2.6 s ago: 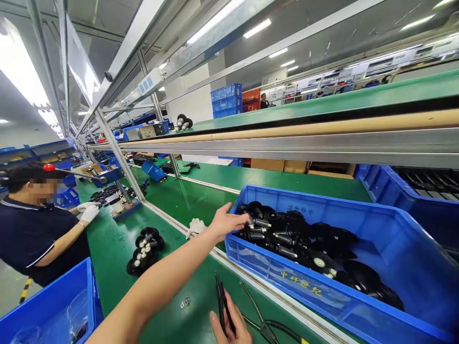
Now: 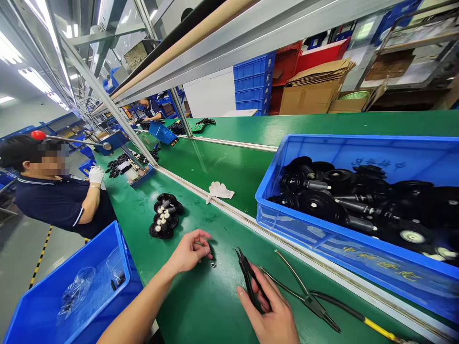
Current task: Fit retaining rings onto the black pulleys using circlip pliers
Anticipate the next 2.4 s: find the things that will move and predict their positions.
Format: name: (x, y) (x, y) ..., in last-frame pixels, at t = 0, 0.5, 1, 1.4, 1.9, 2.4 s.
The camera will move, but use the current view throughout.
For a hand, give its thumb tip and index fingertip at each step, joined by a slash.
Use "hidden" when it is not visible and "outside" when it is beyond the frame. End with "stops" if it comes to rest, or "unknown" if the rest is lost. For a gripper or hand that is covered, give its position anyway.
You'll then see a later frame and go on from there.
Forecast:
black circlip pliers: (247, 275) (249, 279) (248, 278) (249, 278) (246, 279) (243, 284)
small metal retaining ring: (209, 250) (222, 245) (223, 243) (224, 246) (229, 249) (223, 255)
left hand: (214, 250)/(211, 240) (223, 240)/(216, 227) (222, 241)/(217, 232) (225, 245)/(218, 229) (227, 249)/(217, 228) (224, 250)/(211, 230)

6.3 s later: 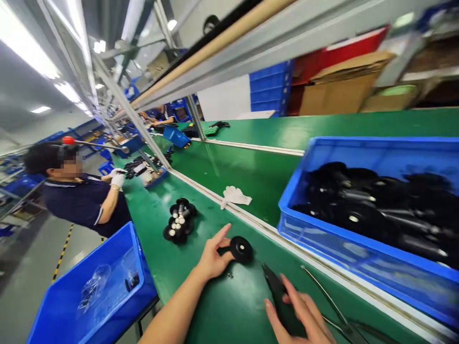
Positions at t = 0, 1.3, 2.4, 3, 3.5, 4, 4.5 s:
black circlip pliers: (279, 296) (268, 292) (267, 296) stops
black pulley with grey shaft: (240, 249) (240, 257) (242, 259) (239, 260) (238, 262) (240, 261) (241, 259)
left hand: (244, 255)/(233, 225) (242, 261)/(234, 225) (237, 260)/(236, 231) (233, 261)/(236, 239) (232, 259)/(239, 245) (235, 257)/(235, 240) (237, 258)/(232, 236)
right hand: (272, 300)/(280, 276) (275, 303)/(274, 276) (277, 306)/(272, 276) (279, 307)/(270, 278) (281, 311)/(267, 280) (277, 309)/(268, 281) (265, 305)/(272, 281)

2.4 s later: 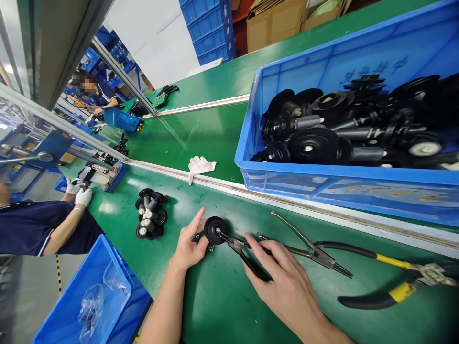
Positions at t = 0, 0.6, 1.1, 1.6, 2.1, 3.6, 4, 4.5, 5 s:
black circlip pliers: (245, 254) (242, 256) (241, 259) (242, 259) (241, 258) (242, 256) (241, 255) (242, 253) (242, 240)
black pulley with grey shaft: (215, 230) (213, 233) (213, 236) (213, 234) (215, 231) (217, 229) (218, 230) (220, 229) (231, 147)
left hand: (212, 233)/(201, 207) (208, 235)/(203, 216) (206, 234)/(206, 221) (209, 231)/(200, 218) (212, 231)/(197, 215) (213, 227)/(208, 210) (212, 228)/(209, 211) (217, 230)/(210, 210) (249, 162)/(212, 130)
right hand: (255, 258)/(244, 235) (256, 259)/(243, 238) (259, 262)/(241, 240) (254, 262)/(242, 241) (244, 265)/(244, 241) (246, 261)/(243, 239) (246, 263)/(242, 241) (246, 263)/(242, 239) (239, 252)/(243, 227)

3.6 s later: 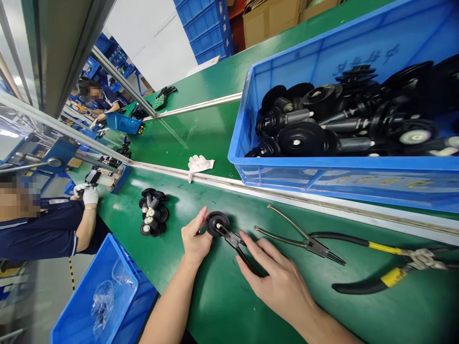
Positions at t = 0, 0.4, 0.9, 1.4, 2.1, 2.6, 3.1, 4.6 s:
black circlip pliers: (240, 248) (240, 248) (240, 246) (241, 235) (252, 240) (251, 241) (247, 239) (242, 247)
black pulley with grey shaft: (217, 225) (217, 226) (219, 225) (223, 145) (316, 114) stops
small metal retaining ring: hidden hidden hidden (198, 235) (198, 235) hidden hidden (216, 229)
left hand: (213, 223)/(207, 207) (212, 223)/(208, 207) (217, 225)/(210, 207) (239, 159)/(207, 130) (200, 208)/(195, 184) (195, 233)/(196, 214) (196, 236)/(197, 226) (214, 224)/(200, 208)
right hand: (245, 254)/(240, 232) (244, 256)/(240, 234) (244, 256)/(240, 233) (239, 246)/(242, 222) (247, 252)/(250, 224) (245, 253)/(247, 226) (244, 253)/(246, 227) (247, 253)/(241, 230)

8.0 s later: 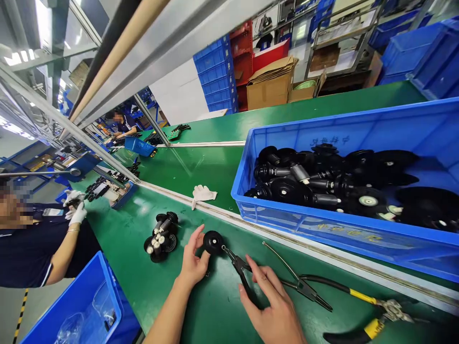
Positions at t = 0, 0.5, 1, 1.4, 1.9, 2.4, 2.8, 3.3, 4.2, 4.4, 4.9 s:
black circlip pliers: (243, 272) (240, 274) (243, 272) (244, 270) (242, 274) (239, 275) (239, 276) (237, 281) stops
black pulley with grey shaft: (212, 243) (216, 248) (216, 248) (210, 248) (217, 252) (215, 252) stops
small metal retaining ring: (224, 247) (220, 251) (222, 246) (223, 246) (220, 250) (218, 253) (218, 253) (215, 257) (216, 256) stops
left hand: (215, 245)/(205, 225) (217, 252)/(208, 231) (212, 255)/(206, 226) (212, 248)/(199, 222) (216, 255)/(203, 224) (213, 252)/(203, 227) (214, 254)/(203, 227) (211, 256)/(205, 234) (210, 251)/(203, 236) stops
right hand: (246, 281)/(246, 255) (245, 285)/(243, 259) (247, 282)/(245, 258) (247, 278)/(246, 253) (248, 282)/(242, 257) (250, 284)/(242, 260) (251, 284)/(241, 260) (251, 288)/(238, 264) (247, 292)/(238, 266) (239, 291)/(238, 267) (242, 288)/(241, 264)

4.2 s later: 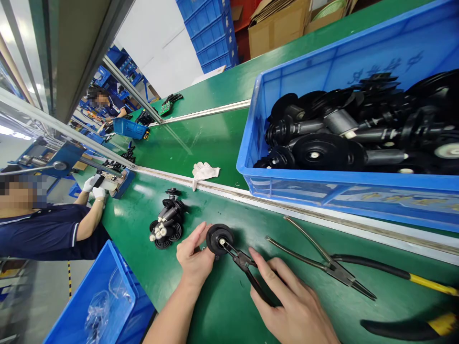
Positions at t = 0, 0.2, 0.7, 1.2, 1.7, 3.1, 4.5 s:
black circlip pliers: (249, 269) (247, 270) (249, 267) (248, 267) (249, 266) (255, 260) (266, 247)
black pulley with grey shaft: (219, 240) (219, 240) (220, 238) (219, 237) (221, 237) (214, 222) (367, 124)
left hand: (215, 236)/(204, 223) (215, 238)/(203, 223) (217, 236)/(204, 221) (217, 236)/(205, 221) (216, 235)/(210, 220) (223, 231)/(203, 210) (198, 249)/(200, 230)
right hand: (261, 277)/(249, 251) (252, 277)/(248, 253) (255, 275)/(253, 250) (255, 273)/(248, 248) (254, 273)/(249, 246) (256, 273)/(252, 241) (257, 266)/(261, 239)

